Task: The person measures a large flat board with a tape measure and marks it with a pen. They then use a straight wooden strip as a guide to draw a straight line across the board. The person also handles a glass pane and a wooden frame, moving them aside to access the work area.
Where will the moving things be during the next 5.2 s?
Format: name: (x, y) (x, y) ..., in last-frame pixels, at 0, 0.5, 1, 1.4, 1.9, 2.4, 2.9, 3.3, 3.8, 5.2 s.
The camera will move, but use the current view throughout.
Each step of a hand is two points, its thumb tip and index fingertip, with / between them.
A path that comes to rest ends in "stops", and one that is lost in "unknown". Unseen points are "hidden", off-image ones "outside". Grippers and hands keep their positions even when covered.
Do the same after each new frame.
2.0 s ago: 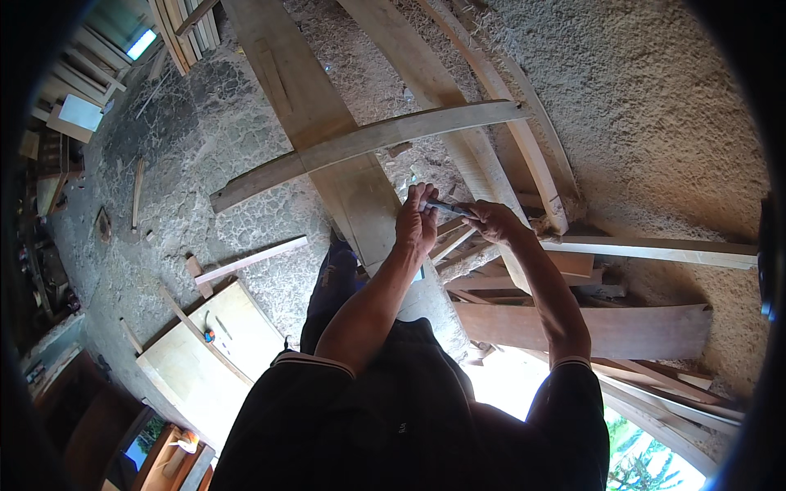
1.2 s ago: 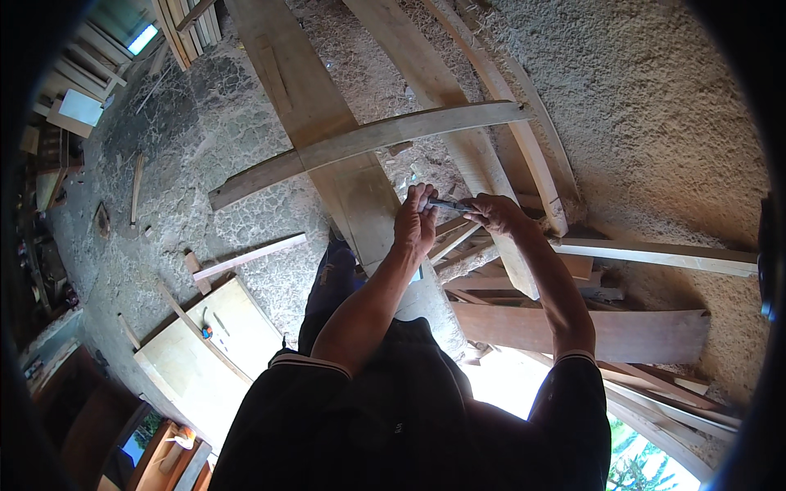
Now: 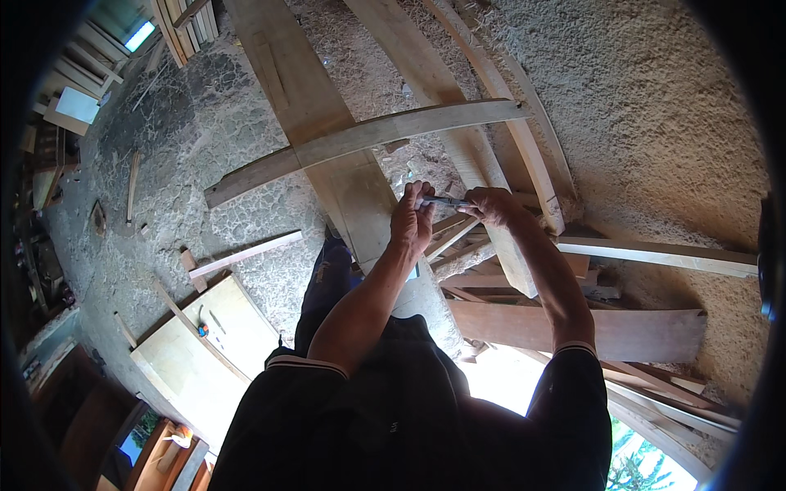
right hand: (461, 211)/(468, 205) (462, 217)/(469, 213) (456, 229)/(460, 225) (453, 229)/(457, 224) (453, 228)/(456, 222) (458, 231)/(460, 223) (457, 226)/(456, 218) (456, 225)/(456, 217) (461, 219)/(457, 206) (454, 216)/(450, 202)

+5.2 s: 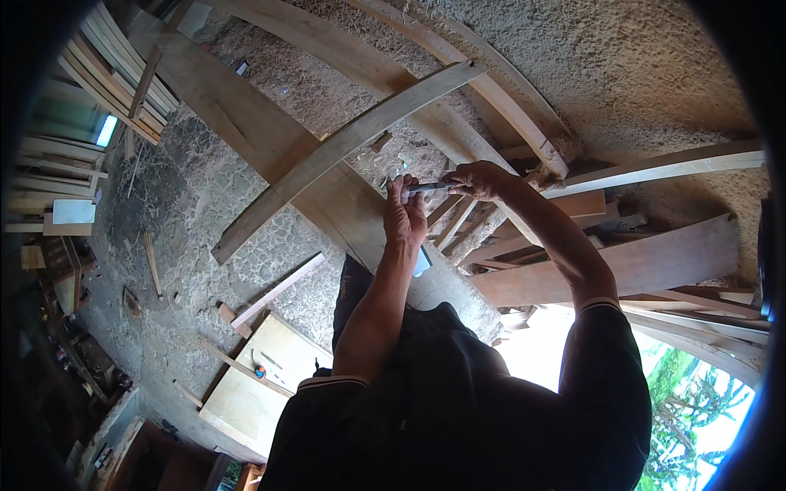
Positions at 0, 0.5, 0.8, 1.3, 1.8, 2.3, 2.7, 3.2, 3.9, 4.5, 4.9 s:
metal pliers: (437, 185) (436, 185) (439, 187) (489, 206) (481, 275) (453, 299) stops
clear glass pane: (270, 117) (270, 117) (270, 117) (270, 117) (270, 117) (270, 117) (270, 117) (270, 117) (270, 117) (270, 117) (226, 60)
left hand: (389, 182)/(399, 178) (389, 182)/(397, 178) (386, 183)/(397, 177) (430, 194)/(444, 196) (520, 174)/(513, 119) (482, 274)/(490, 222) (497, 320)/(500, 276) (392, 360)/(386, 318) (164, 276)/(167, 255) (191, 100)/(197, 101) (189, 77)/(196, 83)
right hand: (450, 195)/(442, 182) (450, 192)/(447, 184) (450, 197)/(445, 186) (483, 222)/(481, 218) (476, 296)/(487, 277) (447, 301)/(459, 278) (464, 293)/(478, 267) (467, 287)/(480, 269) (442, 219)/(455, 210) (422, 213)/(422, 213) (422, 209)/(411, 213)

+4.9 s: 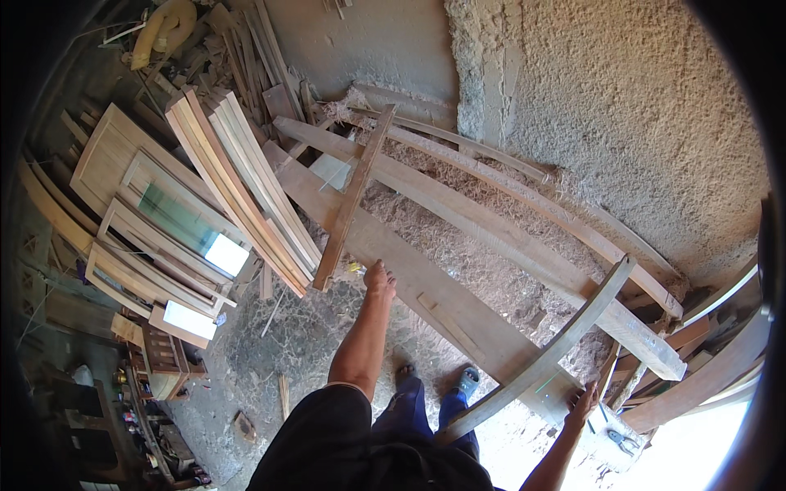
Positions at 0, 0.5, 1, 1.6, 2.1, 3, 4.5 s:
clear glass pane: (448, 264) (461, 262) (439, 289) (309, 275) (186, 220) (158, 229) (161, 224)
left hand: (379, 258)/(382, 262) (397, 249)/(402, 258) (353, 250)/(371, 256) (264, 295)/(305, 279) (240, 295)/(266, 301) (261, 415)/(276, 417) (188, 366)/(197, 371)
right hand: (597, 381)/(586, 384) (611, 392)/(596, 401) (671, 407)/(670, 398) (575, 54)/(618, 91) (92, 222)/(94, 213) (125, 219)/(127, 214) (148, 208)/(148, 204)

